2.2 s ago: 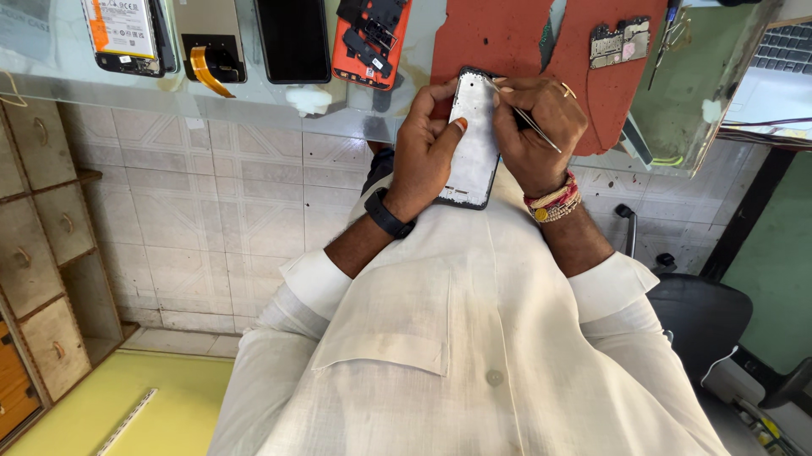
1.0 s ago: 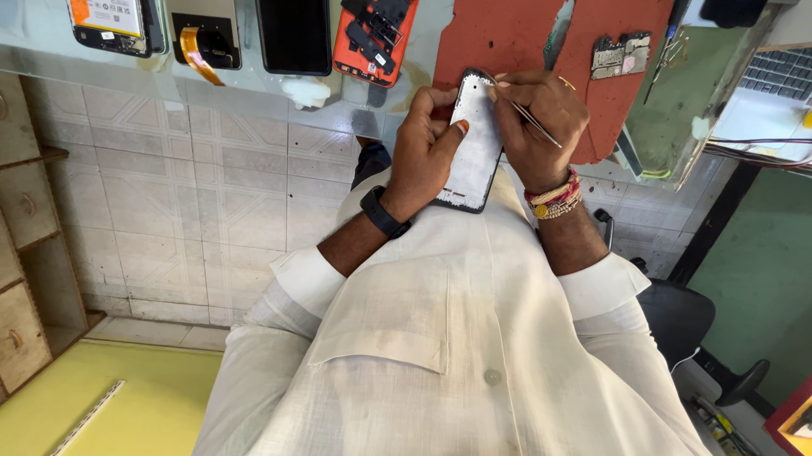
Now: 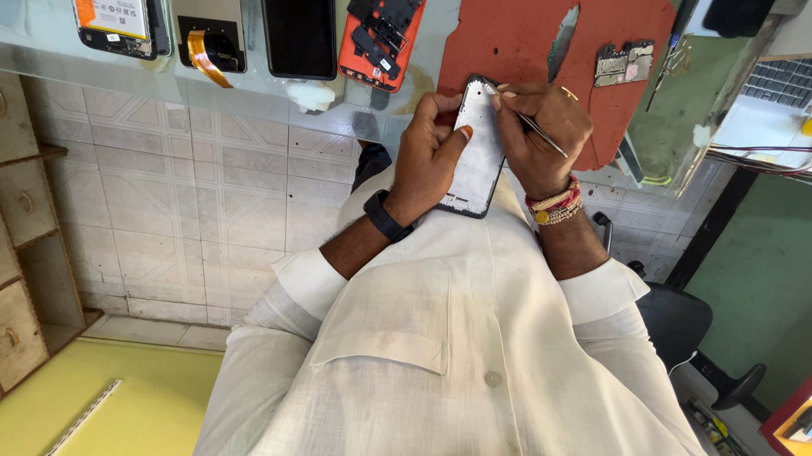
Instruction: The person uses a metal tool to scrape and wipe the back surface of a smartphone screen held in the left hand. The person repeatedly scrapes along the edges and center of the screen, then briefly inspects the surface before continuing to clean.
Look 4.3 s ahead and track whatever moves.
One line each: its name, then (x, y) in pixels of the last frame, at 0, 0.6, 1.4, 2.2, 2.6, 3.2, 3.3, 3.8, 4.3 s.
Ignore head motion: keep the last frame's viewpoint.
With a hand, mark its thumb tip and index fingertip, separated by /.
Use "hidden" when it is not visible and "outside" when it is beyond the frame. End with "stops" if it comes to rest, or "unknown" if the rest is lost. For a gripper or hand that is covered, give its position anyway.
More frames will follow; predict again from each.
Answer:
thin metal tweezers: (532, 124) (523, 120) (525, 108) (526, 114) stops

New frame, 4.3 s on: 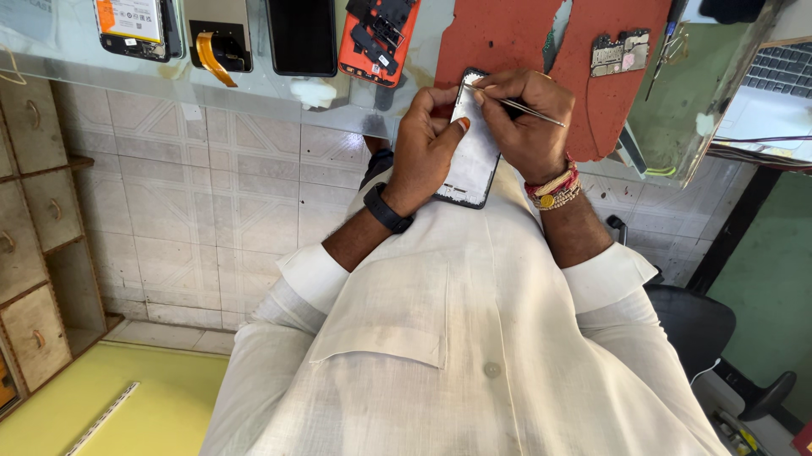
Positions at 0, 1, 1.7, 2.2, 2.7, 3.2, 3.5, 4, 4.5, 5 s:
thin metal tweezers: (518, 106) (520, 96) (522, 96) (519, 102) (524, 100) (527, 69) (533, 61) (542, 65) (525, 68) (530, 70)
right hand: (481, 94)/(490, 95) (481, 77)/(494, 85) (485, 74)/(495, 79) (484, 89)/(494, 93) (480, 88)/(493, 94) (479, 70)/(499, 70) (485, 53)/(504, 62) (483, 63)/(504, 66) (478, 62)/(498, 71) (483, 58)/(500, 71)

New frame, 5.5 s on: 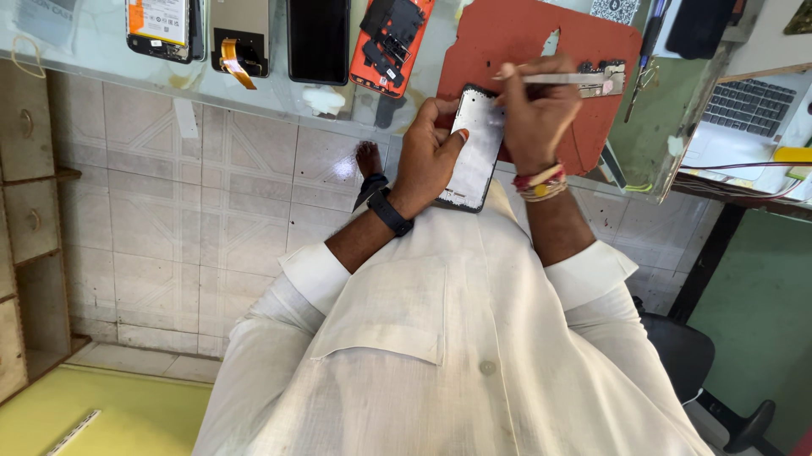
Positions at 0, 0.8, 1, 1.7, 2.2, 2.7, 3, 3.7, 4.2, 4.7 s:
smartphone screen frame with silver backing: (472, 148) (513, 143) (500, 138) (492, 141) (516, 138) (529, 126) (491, 120) (462, 65) (481, 110) (476, 146)
thin metal tweezers: (553, 79) (528, 119) (607, 95) (542, 197) (607, 182) (570, 151) (549, 133) (590, 129) (631, 126) (529, 135)
left hand: (463, 131)/(460, 108) (507, 128)/(507, 91) (487, 123)/(489, 84) (472, 142)/(485, 75) (491, 102)/(510, 73) (465, 57)/(496, 55) (486, 65)/(561, 62) outside (442, 19)/(548, 48) (467, 65)/(533, 67)
right hand: (503, 63)/(520, 68) (541, 65)/(548, 59) (608, 18)/(617, 61) (510, 156)/(509, 98) (562, 134)/(616, 98) (570, 119)/(552, 114) (520, 119)/(538, 127) (517, 234)/(496, 227) (597, 122)/(583, 117) (504, 118)/(514, 115)

